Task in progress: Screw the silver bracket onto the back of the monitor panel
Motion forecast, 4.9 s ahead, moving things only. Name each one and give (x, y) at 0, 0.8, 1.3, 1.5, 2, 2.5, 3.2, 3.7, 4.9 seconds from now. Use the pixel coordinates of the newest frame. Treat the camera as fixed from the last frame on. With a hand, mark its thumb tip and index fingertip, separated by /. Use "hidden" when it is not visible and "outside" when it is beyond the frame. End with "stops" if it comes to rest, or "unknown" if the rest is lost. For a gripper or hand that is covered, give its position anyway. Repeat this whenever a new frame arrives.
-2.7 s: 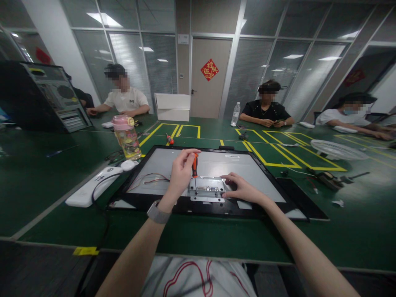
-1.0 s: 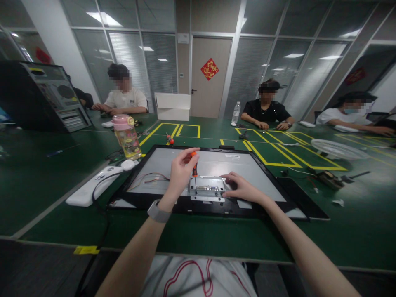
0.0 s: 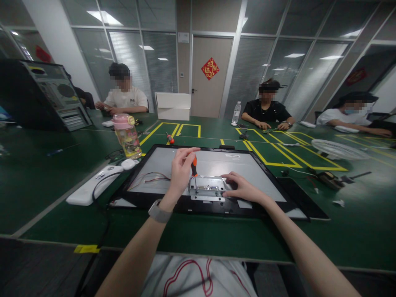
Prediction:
left hand: (193, 154)/(199, 152) (196, 153)/(200, 155) (196, 154)/(201, 153) (194, 153)/(201, 154) (201, 156)/(202, 154) (201, 157)/(201, 151) (193, 153)/(199, 150) (198, 155)/(200, 152) (197, 155)/(200, 154)

